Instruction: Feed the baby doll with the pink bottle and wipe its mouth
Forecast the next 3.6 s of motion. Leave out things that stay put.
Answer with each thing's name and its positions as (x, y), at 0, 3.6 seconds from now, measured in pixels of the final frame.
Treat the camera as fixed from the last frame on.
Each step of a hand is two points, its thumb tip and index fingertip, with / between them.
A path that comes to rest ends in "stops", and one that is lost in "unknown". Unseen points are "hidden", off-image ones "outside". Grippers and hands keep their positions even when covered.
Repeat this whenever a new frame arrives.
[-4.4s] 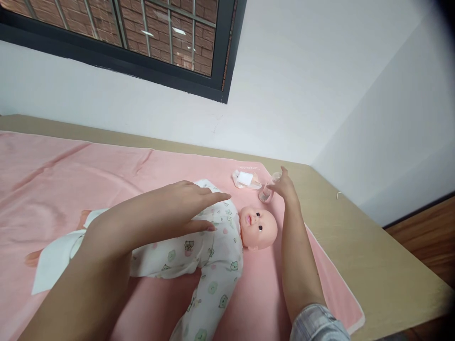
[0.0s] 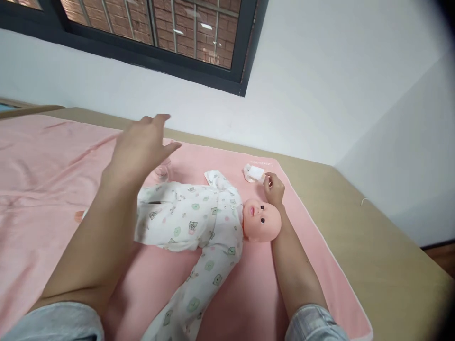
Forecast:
clear bottle cap: (269, 183) (276, 195)
left hand: (179, 140)/(167, 115) (156, 152)/(143, 137)
right hand: (268, 178)/(265, 175) (211, 208)/(215, 201)

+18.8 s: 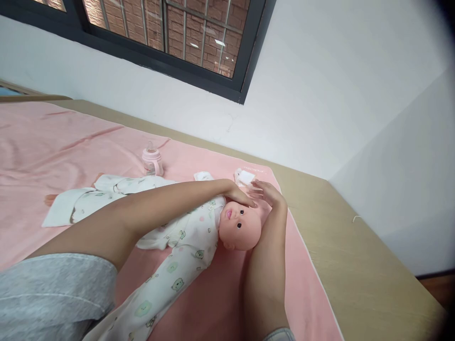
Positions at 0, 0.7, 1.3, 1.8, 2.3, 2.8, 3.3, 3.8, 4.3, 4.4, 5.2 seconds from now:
white wipe: (246, 177) (246, 177) (236, 210) (231, 205) (224, 199) (226, 197) (217, 205) (221, 216) (220, 217) (220, 215) (225, 209)
right hand: (254, 180)/(252, 183) (263, 174)/(257, 177) (237, 208)/(247, 197) (231, 197)/(232, 183) (230, 195)/(234, 173) (220, 194)/(226, 177) (274, 192)/(277, 184) (264, 201)/(268, 197) stops

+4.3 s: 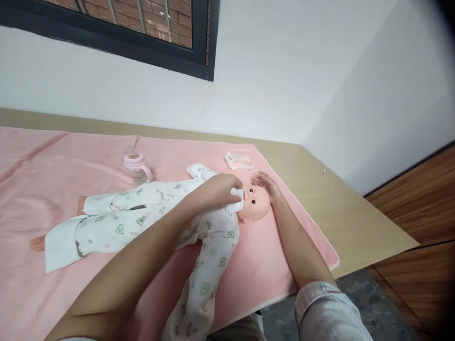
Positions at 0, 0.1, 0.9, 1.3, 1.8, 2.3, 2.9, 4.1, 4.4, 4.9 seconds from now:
white wipe: (235, 200) (234, 198) (236, 192) (238, 188) (240, 184) (244, 187) (242, 186) (243, 196) (242, 195) (239, 192)
left hand: (234, 199)/(229, 195) (234, 198)/(228, 194) (231, 194)/(232, 195) (232, 190)/(234, 192) (233, 185)/(240, 184) (237, 189)/(246, 193) (233, 188)/(244, 192) (240, 198)/(242, 200) (238, 197)/(239, 200) (234, 195)/(234, 198)

